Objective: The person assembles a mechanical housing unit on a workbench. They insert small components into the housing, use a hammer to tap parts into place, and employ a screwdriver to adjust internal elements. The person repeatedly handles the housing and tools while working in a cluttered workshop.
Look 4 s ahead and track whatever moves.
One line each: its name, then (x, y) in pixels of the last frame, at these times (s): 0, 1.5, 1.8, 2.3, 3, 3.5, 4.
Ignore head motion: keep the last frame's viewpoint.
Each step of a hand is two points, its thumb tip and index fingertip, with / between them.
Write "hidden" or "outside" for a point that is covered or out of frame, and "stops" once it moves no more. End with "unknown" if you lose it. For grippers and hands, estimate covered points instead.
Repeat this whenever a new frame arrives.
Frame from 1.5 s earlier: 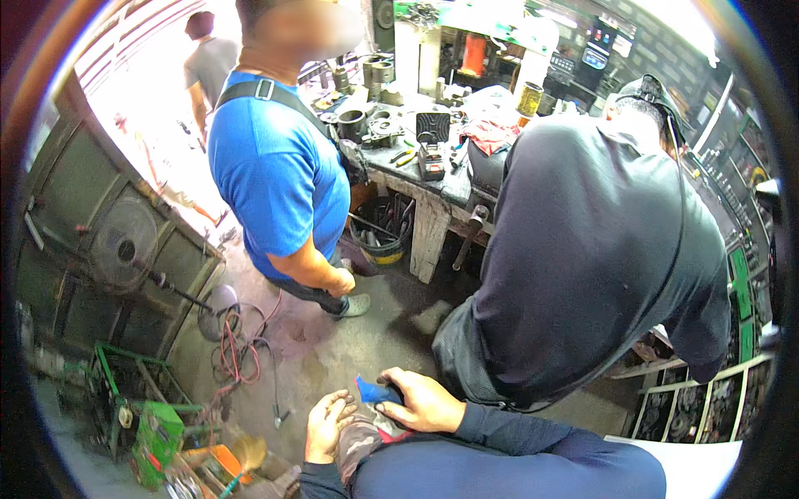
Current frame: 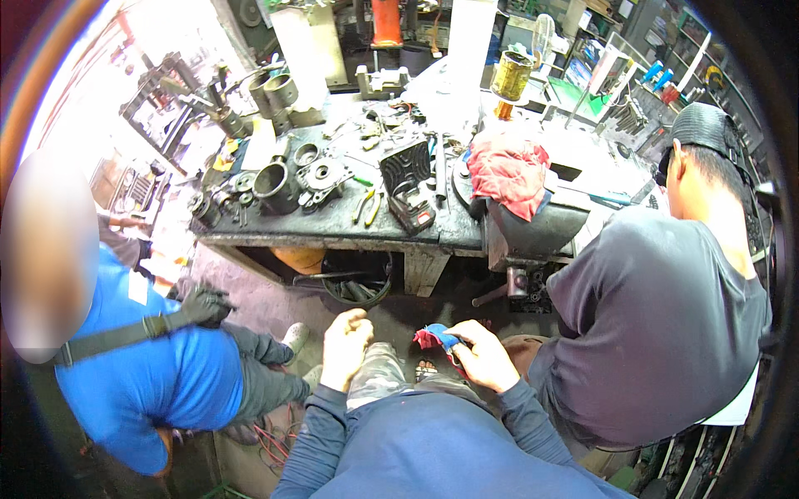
blue and red rag: (439, 339) (452, 255) (456, 221) (447, 201) stops
ball-peen hammer: hidden (415, 170) (398, 138) (337, 150) (363, 199) (377, 207) (373, 203)
left hand: (367, 326)/(364, 311) (439, 149)/(432, 141) (418, 130)/(424, 132) (341, 152)/(355, 143) (379, 207)/(387, 187) (392, 216)/(402, 196) (385, 206)/(395, 187)
right hand: (455, 348)/(448, 336) (457, 253)/(461, 246) (455, 224)/(464, 212) (393, 229)/(426, 193) (407, 227)/(425, 202) (421, 227)/(426, 210) (421, 223)/(434, 207)

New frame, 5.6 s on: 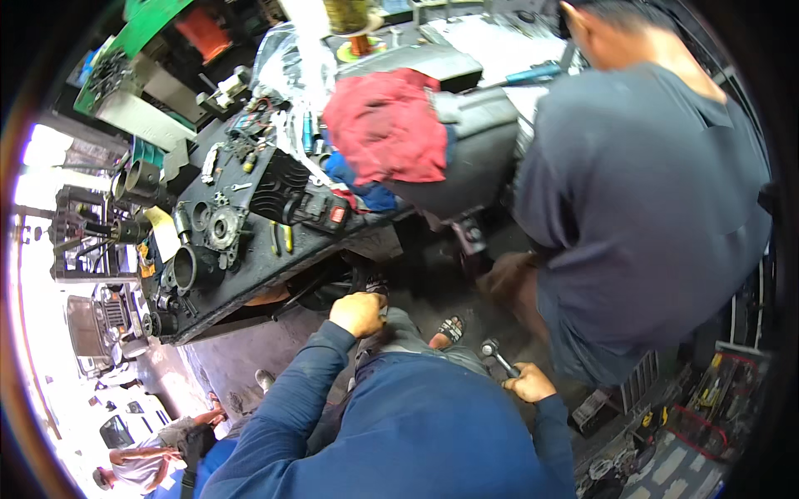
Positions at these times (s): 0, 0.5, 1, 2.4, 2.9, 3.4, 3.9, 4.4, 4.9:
ball-peen hammer: (502, 361) (521, 422) (539, 430) (673, 279) (672, 176) (649, 128) (623, 88) (604, 57) outside
left hand: (379, 321)/(373, 301) (457, 340)/(457, 325) (498, 340)/(491, 335) (667, 200)/(660, 198) (685, 123)/(682, 115) (669, 91)/(666, 83) (653, 65)/(648, 60) (626, 14)/(619, 11) outside
right hand: (502, 382)/(509, 380) (508, 427)/(504, 434) (538, 429)/(531, 435) (671, 282)/(670, 290) (674, 181)/(674, 184) (638, 120)/(639, 122) (629, 92)/(630, 95) (610, 61)/(610, 62) outside

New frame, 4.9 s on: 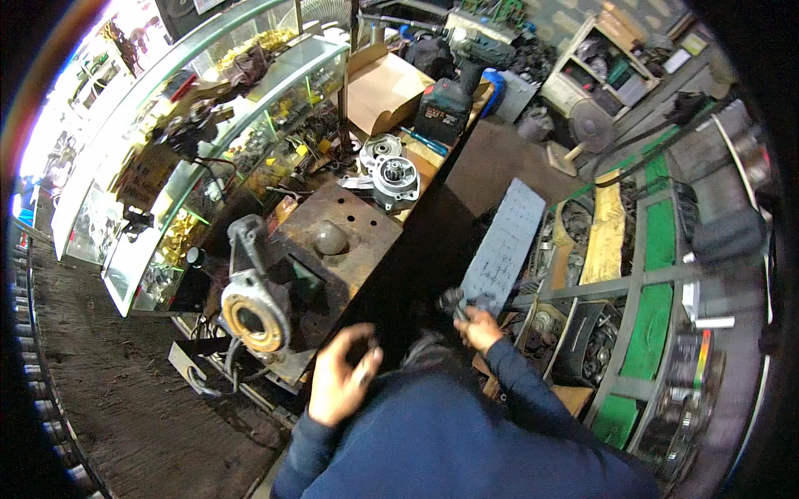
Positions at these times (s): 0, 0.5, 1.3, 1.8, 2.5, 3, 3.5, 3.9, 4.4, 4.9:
ball-peen hammer: (457, 307) (463, 186) (419, 150) (417, 157) (421, 141) (419, 132) (417, 146) (427, 153) (429, 156) (426, 140)
left hand: (379, 351)/(372, 330) (392, 186)/(377, 173) (396, 187)/(387, 177) (396, 190)/(387, 179) (396, 191)/(386, 179) (399, 194)/(388, 181) (399, 195)/(389, 181) (398, 193)/(387, 181) (396, 192)/(386, 181) (403, 187)/(388, 180)
right hand: (456, 320)/(457, 317) (459, 196)/(452, 185) (419, 155)/(430, 156) (420, 164)/(429, 158) (416, 150)/(426, 148) (415, 139)/(424, 138) (419, 155)/(436, 153) (426, 161)/(433, 156) (426, 165)/(433, 156) (428, 147)/(427, 141)

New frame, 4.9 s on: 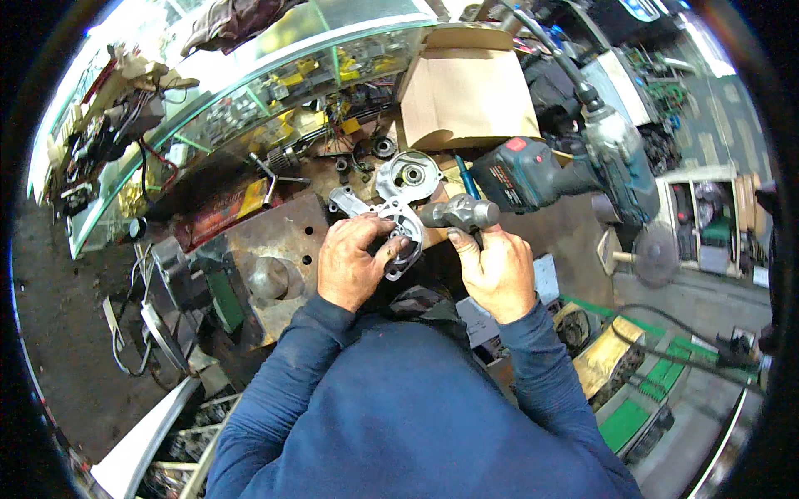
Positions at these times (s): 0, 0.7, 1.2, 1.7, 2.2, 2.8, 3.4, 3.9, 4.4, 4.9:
ball-peen hammer: (459, 216) (410, 201) (421, 200) (423, 200) (437, 208) (447, 231) (441, 245) (463, 201) (472, 196) (328, 352)
left hand: (399, 244)/(387, 225) (407, 236)/(369, 233) (411, 239)/(369, 239) (411, 240)/(372, 242) (410, 242)/(389, 234) (396, 250)/(387, 239) (395, 250)/(386, 238) (404, 250)/(388, 237) (377, 313)/(353, 263) (258, 405)/(249, 386)
right hand: (452, 231)/(462, 214) (412, 229)/(420, 199) (406, 229)/(417, 204) (411, 236)/(412, 210) (435, 232)/(442, 209) (440, 251)/(454, 230) (439, 260)/(455, 238) (466, 216)/(469, 202) (465, 224)/(463, 201) (316, 390)/(309, 381)

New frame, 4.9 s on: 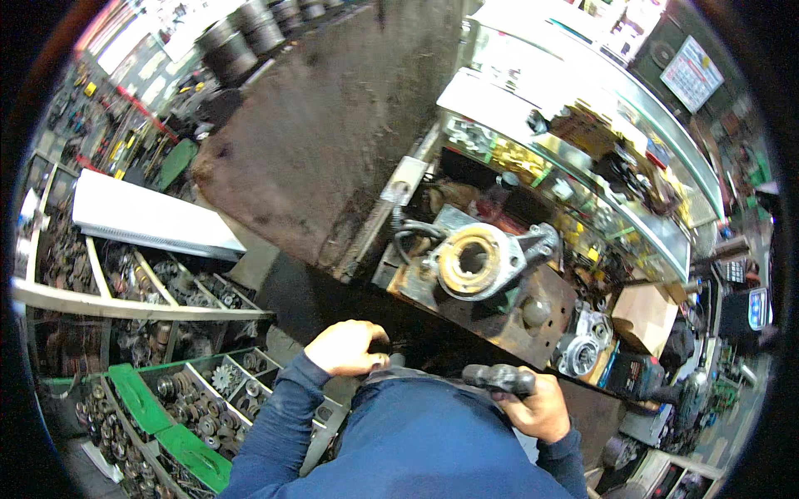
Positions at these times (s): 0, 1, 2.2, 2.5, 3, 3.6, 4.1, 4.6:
ball-peen hammer: (502, 380) (246, 215) (235, 178) (235, 178) (235, 178) hidden hidden hidden
left hand: (385, 362)/(384, 341) (219, 313)/(216, 311) (206, 214)/(208, 215) (208, 192)/(209, 194) (213, 156)/(215, 157) (207, 144)/(209, 147) (233, 95)/(234, 97) (278, 39)/(279, 41)
right hand: (495, 397)/(501, 388) (247, 220)/(240, 209) (215, 164)/(223, 159) (216, 145)/(224, 142) (223, 108)/(230, 106) (237, 70)/(242, 68) (259, 20)/(264, 17) (305, 4)/(311, 4)

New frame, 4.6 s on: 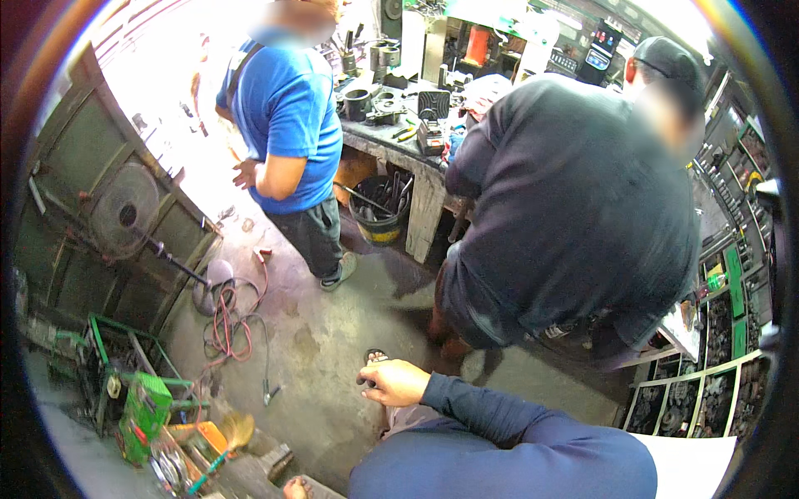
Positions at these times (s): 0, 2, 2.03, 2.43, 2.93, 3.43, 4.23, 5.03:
small dark metal punch: hidden hidden hidden hidden hidden hidden (544, 416) (664, 428)
left hand: (294, 474)/(295, 473) (260, 291)/(262, 292) (260, 293)/(262, 293) (267, 296)/(267, 299) (298, 368)/(296, 368) (308, 390)/(303, 392) (552, 403)/(550, 397) (666, 406)/(662, 402)
right hand: (367, 396)/(363, 382) (296, 255)/(305, 252) (298, 255)/(307, 252) (443, 284)/(456, 284) (537, 219)/(562, 196) (543, 240)/(550, 230) (546, 423)/(538, 423) (665, 430)/(660, 431)

